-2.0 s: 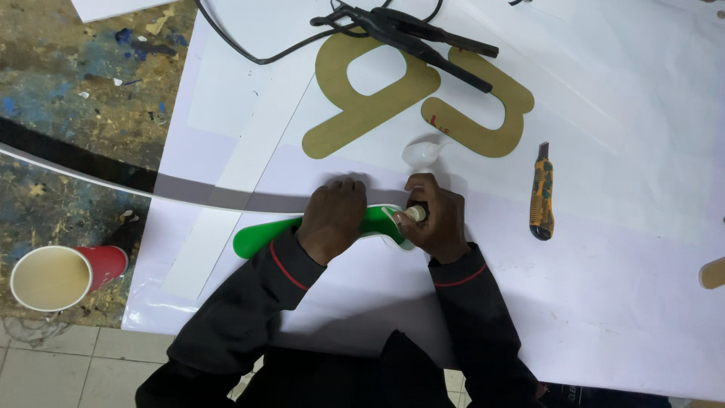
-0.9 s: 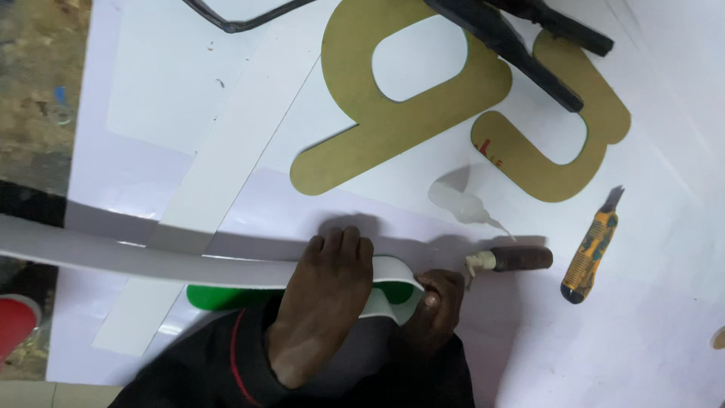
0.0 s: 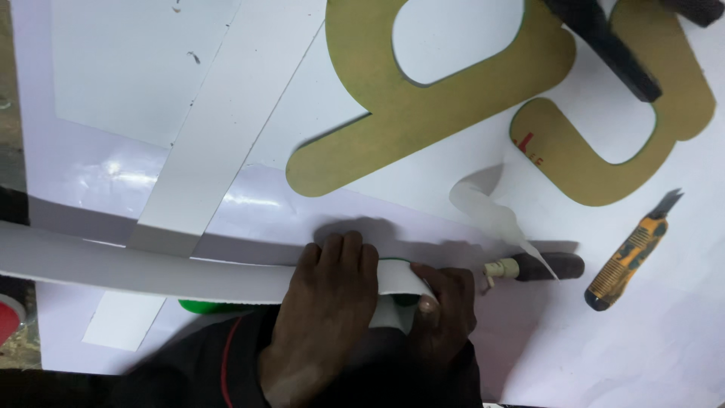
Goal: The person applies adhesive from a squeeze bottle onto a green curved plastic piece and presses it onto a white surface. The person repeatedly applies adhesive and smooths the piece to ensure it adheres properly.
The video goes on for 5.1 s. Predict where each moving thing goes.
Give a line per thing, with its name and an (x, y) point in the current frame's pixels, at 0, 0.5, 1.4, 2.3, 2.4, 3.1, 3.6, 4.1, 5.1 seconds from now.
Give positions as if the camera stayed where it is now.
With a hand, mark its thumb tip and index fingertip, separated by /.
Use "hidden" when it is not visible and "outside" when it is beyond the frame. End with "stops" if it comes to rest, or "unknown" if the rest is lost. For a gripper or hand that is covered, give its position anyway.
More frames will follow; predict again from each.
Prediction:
green curved plastic piece: (272, 306) (284, 284) (323, 291) (383, 283) (381, 287) (360, 252) (353, 249) (338, 261) (324, 261)
long flexible white strip: (232, 282) (204, 259) (156, 274) (206, 255) (209, 263) (219, 262) (221, 260) (181, 244) (172, 244)
left hand: (357, 271)/(361, 272) (355, 255)/(356, 241) (309, 263)/(316, 252) (375, 261)/(375, 248) (372, 263)/(371, 253) (331, 266)/(345, 251) (325, 257)/(334, 248) (290, 232)/(306, 236) (290, 241)/(298, 228)
right hand: (432, 301)/(415, 267) (392, 289)/(392, 279) (376, 303)/(377, 291) (397, 305)/(432, 276) (400, 307)/(431, 275) (417, 330)/(429, 270) (419, 323)/(421, 274) (413, 291)/(432, 239) (414, 278)/(427, 242)

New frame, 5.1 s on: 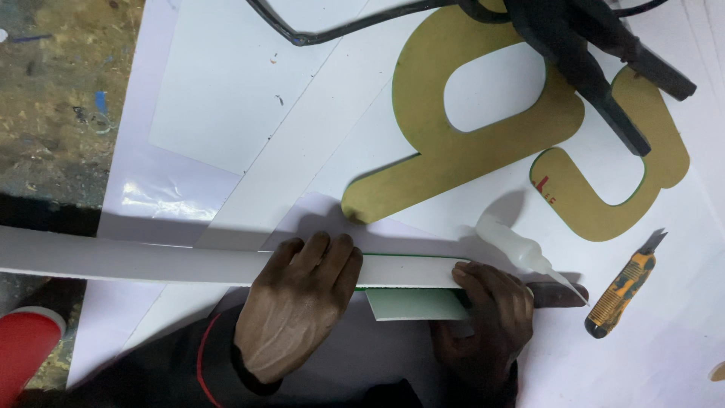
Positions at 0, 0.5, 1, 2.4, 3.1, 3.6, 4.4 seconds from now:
green curved plastic piece: (365, 288) (370, 288) (373, 255) (374, 282) (369, 277) (371, 277) (373, 264)
long flexible white strip: (227, 267) (236, 269) (237, 269) (203, 252) (195, 245) (190, 250) (192, 239)
translucent squeeze bottle: (513, 246) (513, 246) (513, 246) (511, 347) (415, 351) (422, 343) (482, 351)
left hand: (338, 268)/(345, 256) (333, 262)/(345, 252) (333, 261)/(344, 252) (341, 264)/(344, 258) (345, 261)/(346, 248) (353, 265)/(349, 249) (353, 253)/(349, 238)
right hand: (445, 306)/(457, 273) (447, 334)/(443, 263) (449, 329)/(445, 266) (489, 345)/(525, 323) (390, 336)/(424, 332) (407, 328)/(434, 327) (471, 334)/(496, 339)

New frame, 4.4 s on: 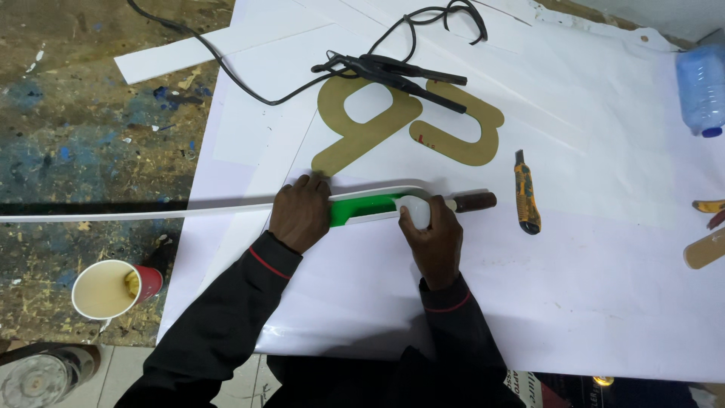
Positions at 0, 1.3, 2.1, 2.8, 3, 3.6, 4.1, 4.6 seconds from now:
translucent squeeze bottle: (415, 212) (380, 213) (363, 218) (363, 221) (356, 223) (407, 211) (430, 151) (415, 161)
right hand: (405, 208)/(422, 206) (370, 210)/(382, 204) (350, 216)/(363, 208) (350, 221)/(362, 212) (341, 223)/(353, 212) (398, 213)/(415, 204) (414, 153)/(435, 129) (392, 217)/(404, 187)

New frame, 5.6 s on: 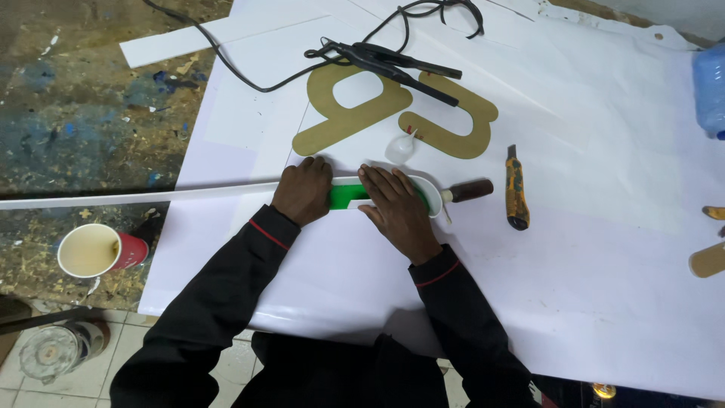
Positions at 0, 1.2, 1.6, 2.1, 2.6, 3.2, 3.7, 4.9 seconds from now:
small brown spray bottle: (468, 190) (481, 202) (451, 190) (420, 189) (400, 187) (426, 187) (413, 189) (446, 181)
right hand: (356, 206)/(357, 172) (468, 214)/(470, 189) (432, 186)/(438, 181) (393, 185)/(412, 193) (369, 182)/(391, 186) (394, 180)/(417, 189) (383, 183)/(400, 187) (354, 180)/(359, 179)

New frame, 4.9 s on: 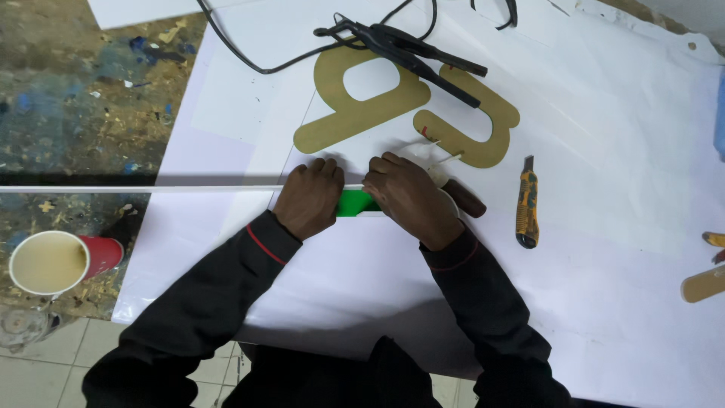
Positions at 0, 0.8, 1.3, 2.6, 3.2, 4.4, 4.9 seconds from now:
green curved plastic piece: (353, 202) (337, 198) (339, 200) (350, 178) (335, 175) (347, 190) (352, 200)
long flexible white strip: (238, 188) (225, 189) (238, 196) (262, 187) (246, 184) (245, 184) (232, 187)
translucent squeeze bottle: (421, 156) (421, 156) (421, 156) (421, 156) (421, 156) (421, 156) (436, 183)
left hand: (327, 195)/(331, 188) (307, 193)/(310, 188) (302, 181)/(308, 191) (335, 182)/(335, 189) (302, 172)/(311, 179) (309, 179)/(315, 186) (315, 190)/(322, 185)
right hand: (363, 188)/(368, 187) (363, 182)/(366, 184) (374, 196)/(370, 188) (363, 184)/(358, 182) (371, 179)/(357, 180) (436, 163)/(451, 163) (412, 175)/(443, 178)

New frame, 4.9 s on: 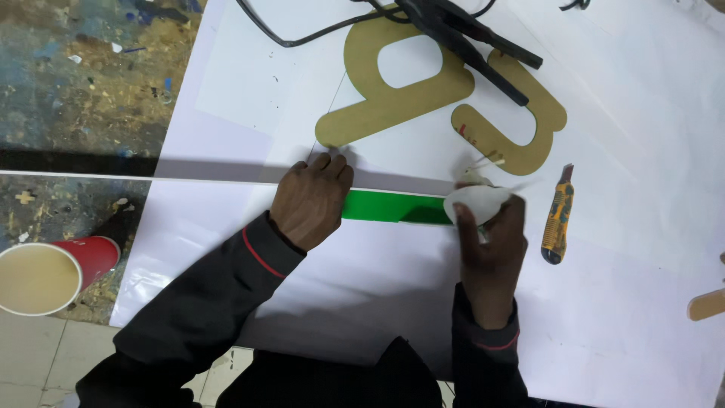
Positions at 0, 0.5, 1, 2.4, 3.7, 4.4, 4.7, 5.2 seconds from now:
translucent squeeze bottle: (478, 204) (409, 253) (385, 242) (370, 245) (361, 241) (356, 242) (364, 246) (469, 171)
right hand: (453, 196)/(485, 197) (396, 250)/(420, 249) (370, 239)/(395, 234) (357, 239)/(377, 227) (355, 243)/(362, 227) (349, 243)/(357, 230) (353, 245)/(367, 234) (452, 172)/(477, 155)

